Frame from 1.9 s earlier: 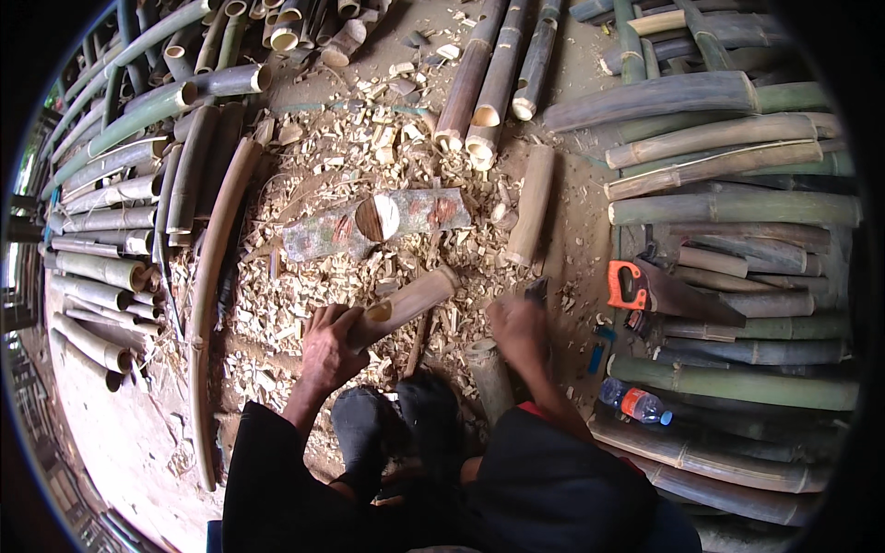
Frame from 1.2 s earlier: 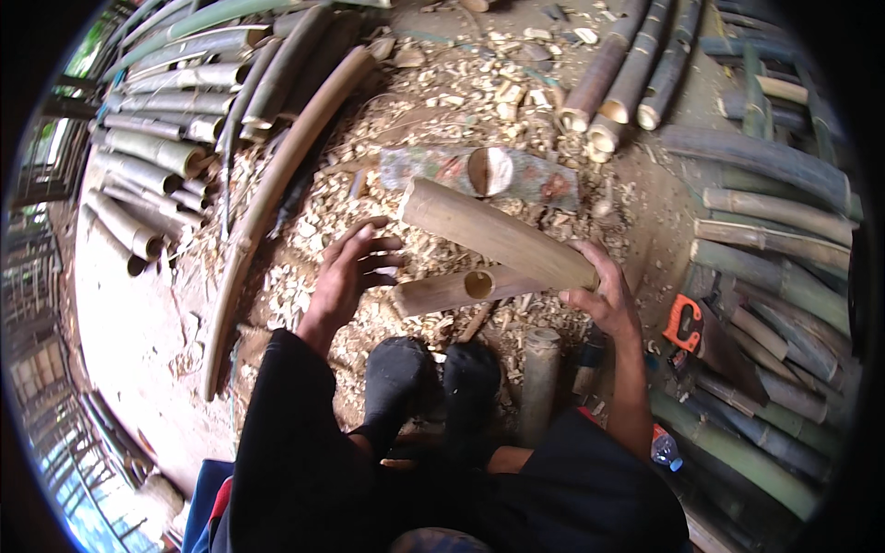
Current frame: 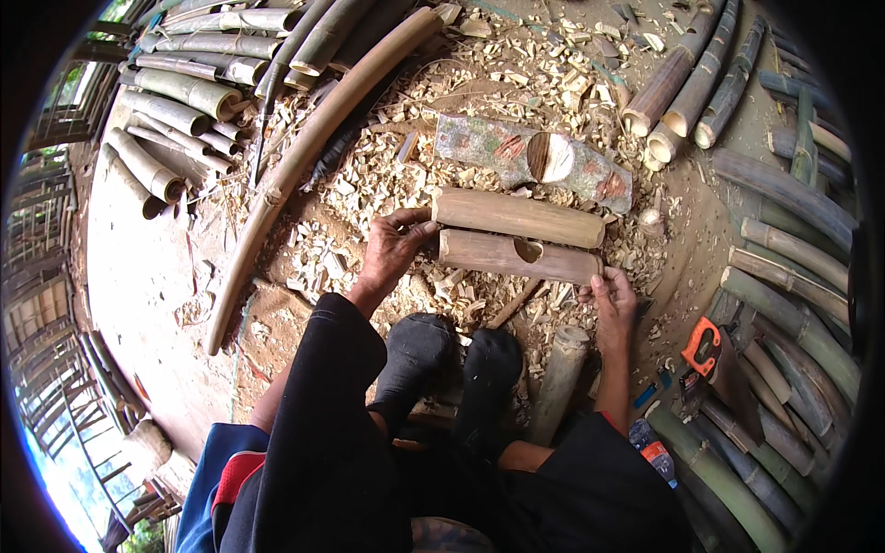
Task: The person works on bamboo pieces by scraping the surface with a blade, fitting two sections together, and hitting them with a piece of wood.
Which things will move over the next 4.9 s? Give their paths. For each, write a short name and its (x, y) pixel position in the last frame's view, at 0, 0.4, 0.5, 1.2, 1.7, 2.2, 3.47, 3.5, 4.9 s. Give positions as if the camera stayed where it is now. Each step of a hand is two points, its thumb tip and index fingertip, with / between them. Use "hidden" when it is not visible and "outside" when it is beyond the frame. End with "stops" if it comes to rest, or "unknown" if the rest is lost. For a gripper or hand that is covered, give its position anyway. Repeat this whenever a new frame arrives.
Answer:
short knife with wrapped wooden handle: hidden hidden hidden hidden hidden hidden (615, 333) (610, 331) (515, 270)
left hand: (433, 225)/(436, 218) (427, 187)/(428, 206) (424, 187)/(425, 204) (422, 203)/(423, 220) (437, 265)/(424, 233) (495, 255)/(520, 200) (489, 250)/(490, 197) (490, 250)/(490, 197) (478, 263)/(489, 194)
right hand: (593, 277)/(593, 271) (589, 279)/(594, 265) (589, 277)/(594, 264) (587, 269)/(600, 240) (580, 270)/(594, 242) (581, 272)/(595, 243) (638, 310)/(629, 297) (630, 308)/(620, 294) (506, 286)/(517, 272)

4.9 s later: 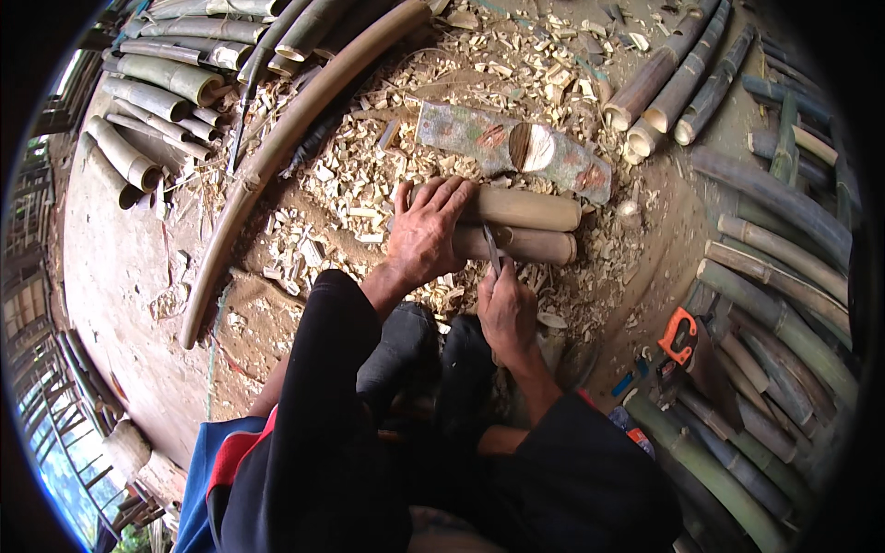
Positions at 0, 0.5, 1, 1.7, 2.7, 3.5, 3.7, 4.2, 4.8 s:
short bamboo tube with round hole: (501, 243) (514, 257) (517, 266) (503, 277) (253, 310) stops
short plain tan bamboo tube: (498, 206) (500, 205) (496, 203) (493, 206) (535, 186) (520, 185) stops
short knife with wrapped wooden handle: (495, 257) (529, 267) (522, 263) (613, 278) (614, 316) stops
long machete with black handle: (315, 140) (315, 140) (315, 140) (315, 140) hidden hidden (383, 116) (535, 235) (678, 199)
long brown bamboo pole: (265, 158) (265, 158) (265, 158) (265, 158) (265, 158) (265, 158) (265, 158) (265, 158) (313, 107)
left hand: (458, 250)/(471, 182) (456, 251)/(471, 181) (457, 247)/(473, 180) (456, 276)/(463, 232) (326, 143)/(319, 111) (341, 133)/(342, 151) (384, 165)/(381, 176) (439, 261)/(425, 198) (261, 158)/(255, 118)
right hand: (486, 273)/(497, 260) (516, 278)/(522, 281) (510, 270)/(519, 273) (605, 279)/(626, 272) (513, 217)/(537, 212) (494, 212)/(524, 207) (522, 217)/(554, 206) (500, 242)/(497, 222) (691, 172)/(656, 159)

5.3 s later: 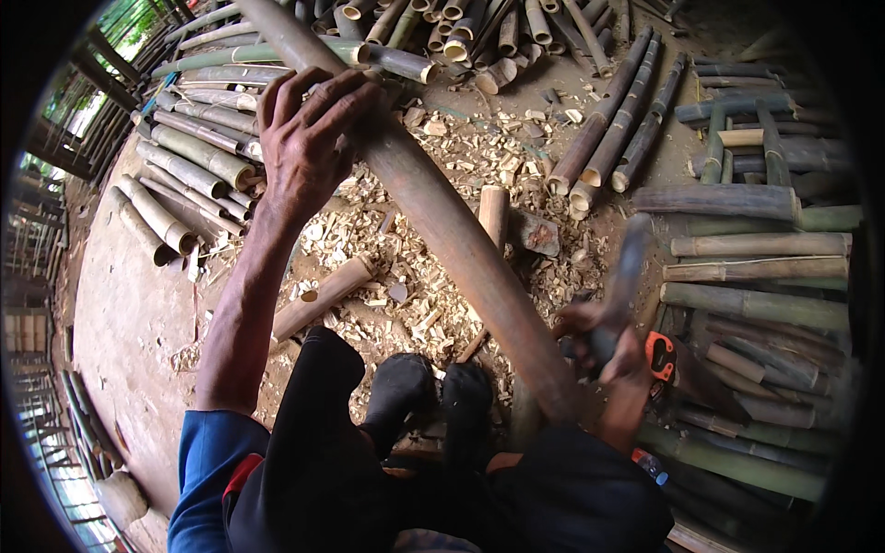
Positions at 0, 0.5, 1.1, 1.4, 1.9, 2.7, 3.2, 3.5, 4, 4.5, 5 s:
short plain tan bamboo tube: (492, 228) (492, 228) (492, 228) (492, 228) (492, 228) (492, 228) (492, 228) (492, 228) (492, 228) (483, 242) (488, 253)
long machete with black handle: (619, 290) (570, 276) (533, 267) (519, 279) (603, 273) (577, 253) (569, 248) (564, 241) (565, 263) (521, 263) (535, 282)
long brown bamboo pole: (408, 173) (391, 220) (393, 183) (581, 355) (608, 354) (582, 322) (575, 312) (571, 305) (577, 327) (565, 372) (560, 343)
left hand: (345, 129)/(368, 89) (383, 150)/(391, 166) (432, 198)/(409, 155) (585, 368)/(611, 317) (707, 441)/(723, 409) (711, 422)/(720, 377) (707, 409)/(715, 356) (702, 400)/(709, 347) (716, 441)/(712, 410) (696, 417)/(687, 396) (701, 393)/(691, 374)
right hand: (609, 369)/(561, 309) (455, 409)/(449, 375) (509, 280)/(516, 273) (498, 325)/(510, 298) (542, 325)/(563, 285) (523, 311)/(540, 267) (520, 309)/(533, 264) (517, 306)/(530, 261) (535, 297)/(537, 286) (480, 287)/(501, 290) (513, 294)/(518, 282)

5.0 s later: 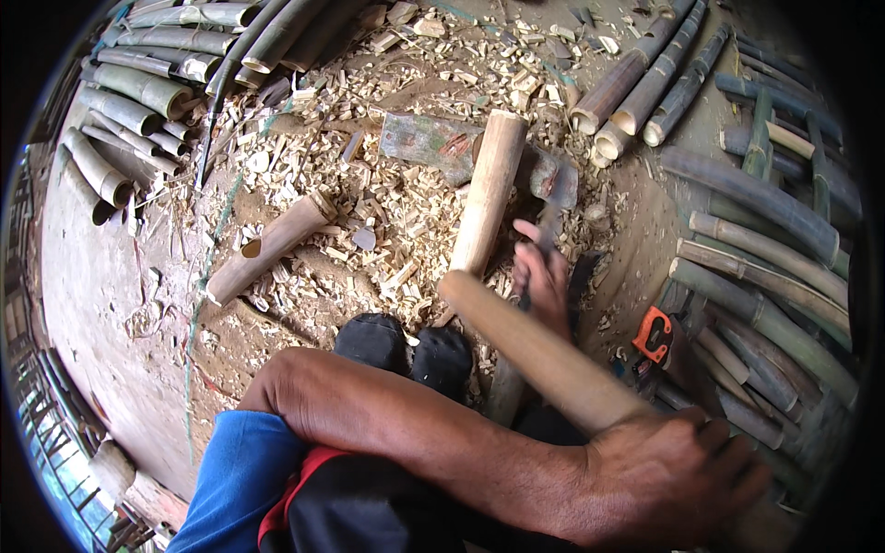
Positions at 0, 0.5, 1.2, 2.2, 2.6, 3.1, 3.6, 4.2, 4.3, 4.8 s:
long machete with black handle: (543, 242) (589, 198) (551, 208) (616, 351) (590, 306) (419, 167) (340, 93) (446, 155) (457, 163) (464, 164)
long brown bamboo pole: (588, 394) (616, 334) (641, 307) (155, 106) (178, 158) (184, 165) stops
thick green bamboo club: (503, 390) (503, 390) (503, 390) (503, 390) (503, 390) (503, 390) (503, 390) (577, 350) (607, 328) (621, 314)
left hand: (720, 497)/(722, 482) (758, 481)/(758, 477) (773, 455)/(788, 421) (199, 89)/(174, 85) (199, 190)/(156, 166) (366, 238)/(377, 213) (324, 142)/(320, 160) (411, 162)/(389, 159) (427, 166)/(403, 162) (431, 159)/(411, 155)
right hand: (514, 253)/(520, 233) (512, 271)/(538, 214) (593, 220)/(599, 209) (611, 358)/(596, 354) (586, 310)/(582, 290) (557, 328)/(579, 299) (463, 369)/(487, 347) (522, 371)/(548, 342) (558, 375)/(578, 335) (590, 374)/(594, 315)

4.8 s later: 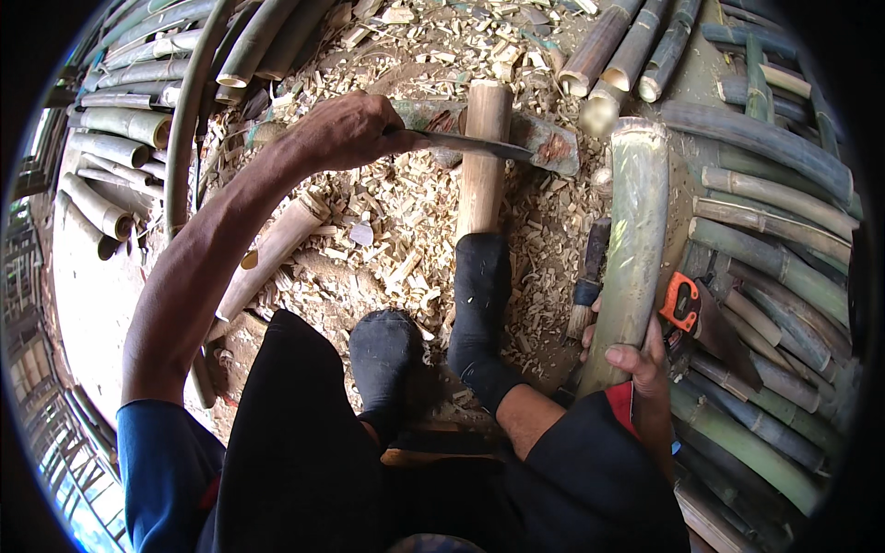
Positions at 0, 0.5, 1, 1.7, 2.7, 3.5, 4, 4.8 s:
short plain tan bamboo tube: (483, 165) (483, 165) (483, 165) (483, 165) (483, 165) (483, 165) (483, 165) (511, 141)
long machete with black handle: (454, 142) (445, 147) (452, 145) (454, 146) (459, 153) (459, 142) (480, 15) (337, 99)
thick green bamboo club: (632, 256) (720, 165) (779, 97) (593, 168) (617, 217) (660, 225) (643, 263) (634, 257)
left hand: (417, 142)/(398, 142) (410, 150)/(382, 151) (418, 151)/(381, 146) (420, 149)/(402, 147) (424, 158)/(417, 157) (435, 145)/(397, 138) (481, 31)/(428, 24) (366, 132)/(367, 143)
right hand: (616, 350)/(614, 285) (631, 257)/(676, 173) (619, 167)/(656, 89) (584, 216)/(596, 135) (585, 257)/(610, 184) (637, 237)/(663, 215) (631, 259)/(660, 247) (518, 150)/(478, 130)

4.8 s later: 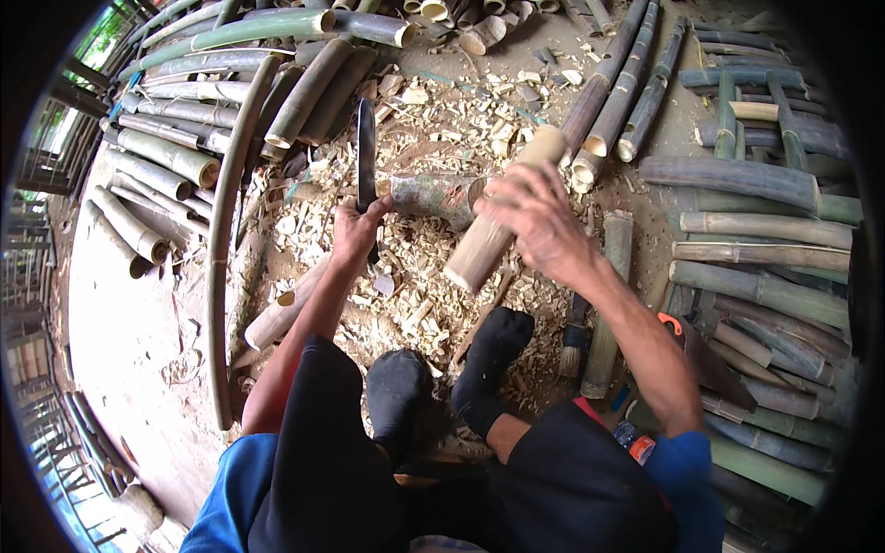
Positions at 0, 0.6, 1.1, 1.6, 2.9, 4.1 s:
short plain tan bamboo tube: (505, 210) (486, 231) (489, 227) (481, 232) stops
long machete with black handle: (366, 169) (350, 169) (406, 180) (461, 207) (453, 212) (476, 212)
thick green bamboo club: (610, 304) (610, 304) (610, 304) (610, 303) (589, 189) (594, 181)
left hand: (390, 199)/(390, 208) (372, 199)/(375, 215) (397, 216)/(386, 233) (434, 212)/(416, 209) (427, 213)/(411, 210) (438, 220)/(421, 217)
right hand: (510, 217)/(479, 202) (498, 265)/(520, 251) (475, 276)/(512, 250) (602, 325)/(631, 314) (582, 236)/(608, 161) (555, 248)/(586, 198)

